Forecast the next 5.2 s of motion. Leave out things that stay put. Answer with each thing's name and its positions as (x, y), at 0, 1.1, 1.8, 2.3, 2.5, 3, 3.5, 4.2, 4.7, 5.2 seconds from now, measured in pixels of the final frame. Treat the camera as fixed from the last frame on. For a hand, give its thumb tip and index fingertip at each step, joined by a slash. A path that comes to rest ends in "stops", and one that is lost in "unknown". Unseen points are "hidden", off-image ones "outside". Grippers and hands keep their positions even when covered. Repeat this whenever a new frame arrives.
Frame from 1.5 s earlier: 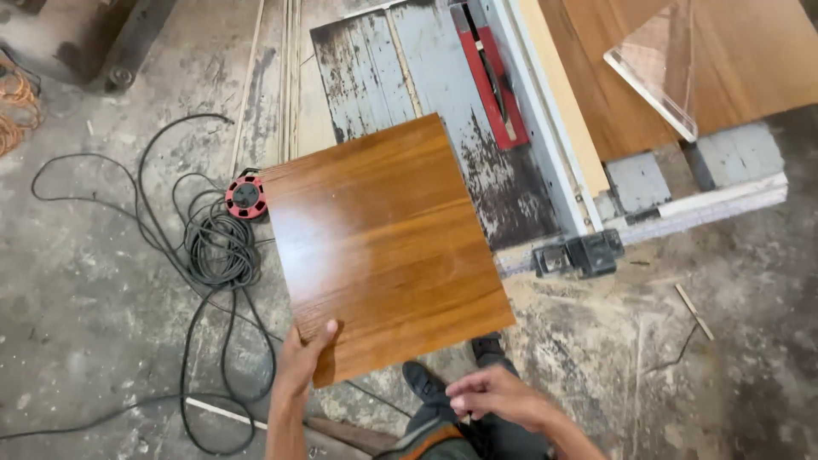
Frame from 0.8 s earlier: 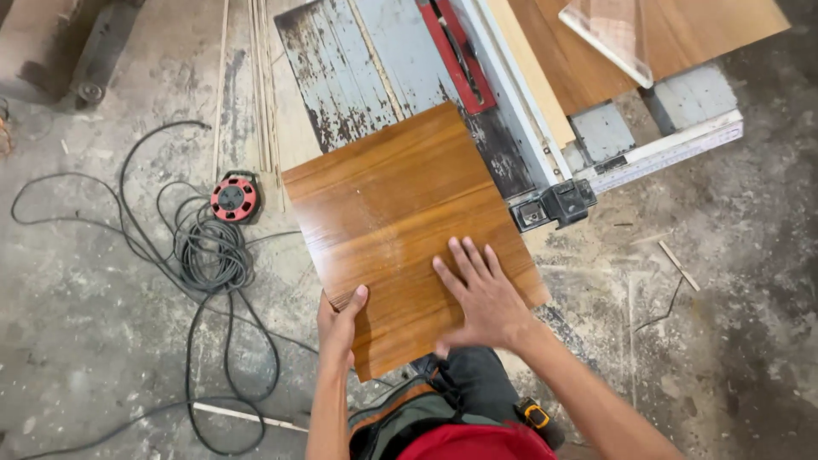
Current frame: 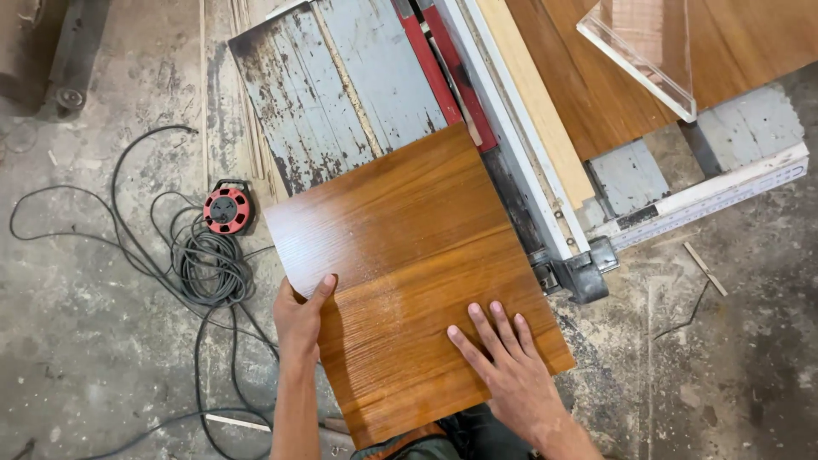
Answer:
glossy brown square wooden panel: (413, 281) (410, 268) (414, 266) (412, 265) (410, 265) (411, 265) stops
left hand: (332, 277)/(320, 266) (330, 264)/(312, 252) (331, 260)/(313, 251) (329, 261)/(305, 249) (328, 262)/(302, 248) (328, 261)/(303, 246) stops
right hand: (502, 377)/(450, 323) (494, 366)/(444, 314) (469, 403)/(443, 310) (469, 403)/(442, 309) (468, 403)/(441, 309) (469, 403)/(442, 308) stops

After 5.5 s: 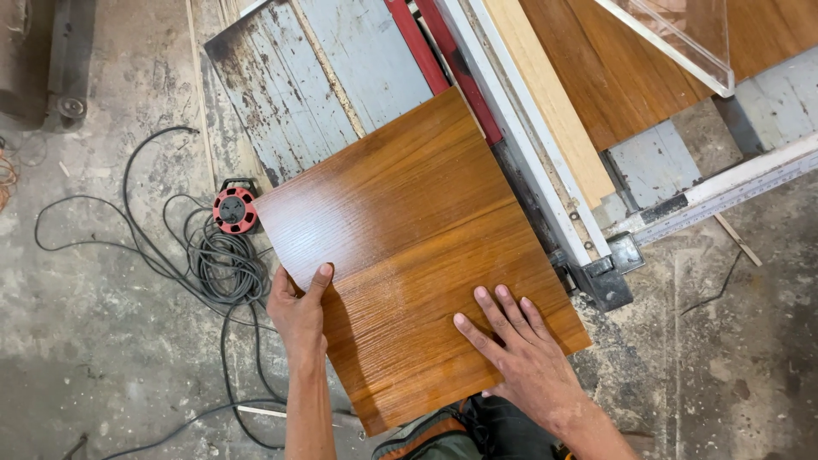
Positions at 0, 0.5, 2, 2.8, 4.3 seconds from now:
glossy brown square wooden panel: (417, 264) (415, 260) (414, 252) stops
left hand: (329, 267)/(305, 253) (324, 258)/(302, 244) (324, 250)/(299, 239) (323, 248)/(299, 238) (325, 241)/(301, 229)
right hand: (484, 403)/(450, 310) (480, 393)/(451, 306) (469, 385)/(451, 301) (475, 380)/(448, 297) (477, 377)/(447, 295)

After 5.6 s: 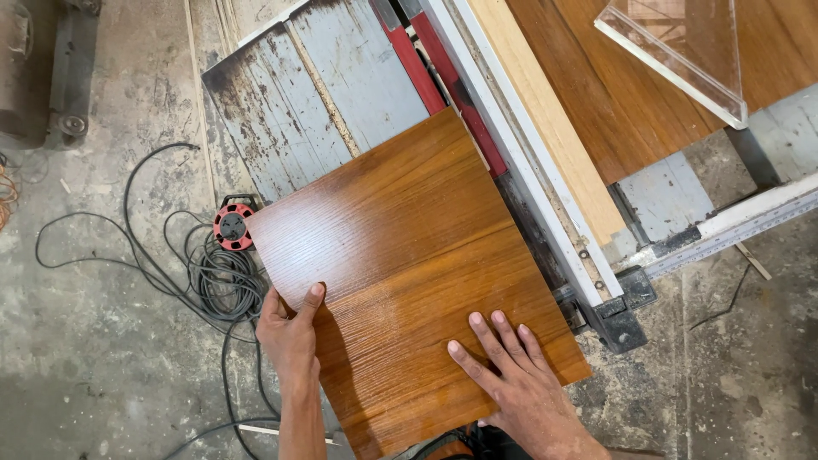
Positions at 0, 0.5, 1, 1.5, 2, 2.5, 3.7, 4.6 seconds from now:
glossy brown square wooden panel: (412, 287) (411, 285) (410, 282) (409, 279) (409, 278) (407, 275) (405, 273) (402, 272)
left hand: (320, 286)/(297, 271) (320, 283)/(297, 270) (319, 279)/(295, 267) (319, 278)/(294, 265) (318, 275)/(294, 263) stops

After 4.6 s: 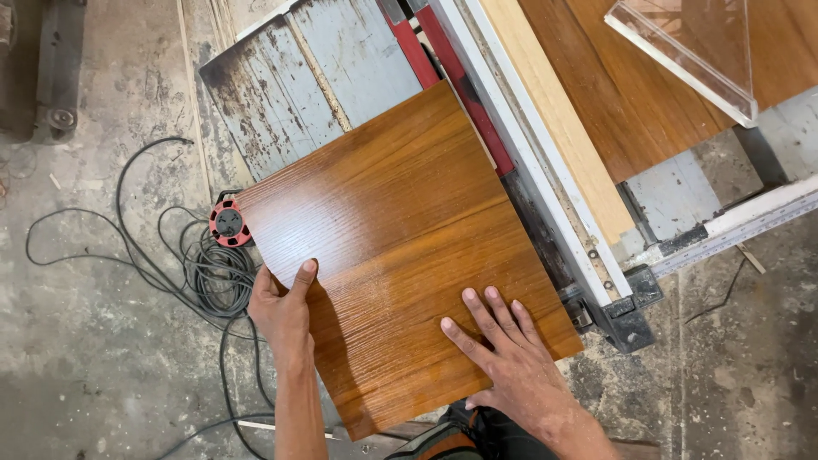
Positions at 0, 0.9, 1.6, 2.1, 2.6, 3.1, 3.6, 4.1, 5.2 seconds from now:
glossy brown square wooden panel: (403, 263) (403, 260) (400, 257) (401, 255) (399, 254) (399, 251) (398, 248) (395, 244) (392, 238)
left hand: (313, 262)/(289, 250) (312, 259)/(284, 246) (310, 257)/(282, 245) (311, 255)/(284, 246) (309, 252)/(280, 240) (308, 249)/(281, 239) (306, 247)/(282, 239) (304, 244)/(280, 235) (299, 237)/(278, 228)

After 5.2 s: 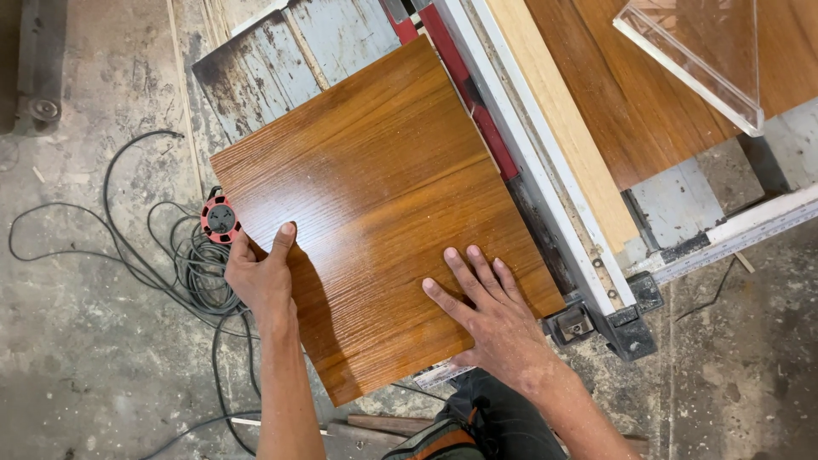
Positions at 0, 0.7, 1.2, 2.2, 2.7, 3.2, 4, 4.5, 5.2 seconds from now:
glossy brown square wooden panel: (383, 224) (382, 220) (381, 218) (380, 211) (377, 208) (375, 205) (371, 200) (369, 197) (365, 194)
left hand: (290, 224)/(268, 216) (290, 221)/(264, 212) (288, 220)/(265, 210) (286, 213)/(268, 209) (285, 210)/(265, 204) (283, 206)/(264, 200) (279, 204)/(259, 196) (276, 199)/(259, 194) (272, 197)/(250, 189)

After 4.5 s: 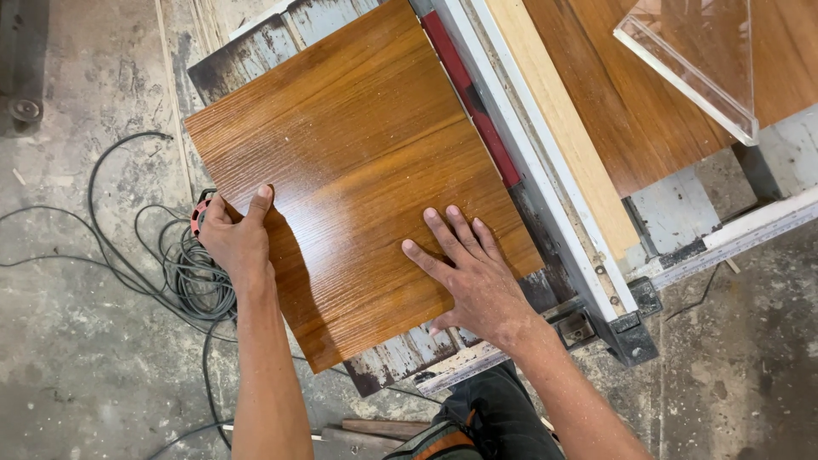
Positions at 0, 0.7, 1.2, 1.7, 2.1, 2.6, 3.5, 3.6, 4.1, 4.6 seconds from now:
glossy brown square wooden panel: (362, 185) (358, 183) (357, 181) (356, 178) (355, 173) (352, 171) (348, 164) (346, 161) (345, 160) (342, 155)
left hand: (267, 186)/(250, 181) (263, 184)/(241, 176) (263, 182)/(240, 173) (262, 181)/(239, 171) (258, 177)/(238, 167) (254, 173)/(237, 165) (248, 168)/(231, 159) (247, 168)/(231, 158) (243, 165)/(230, 158) (240, 163)/(226, 155)

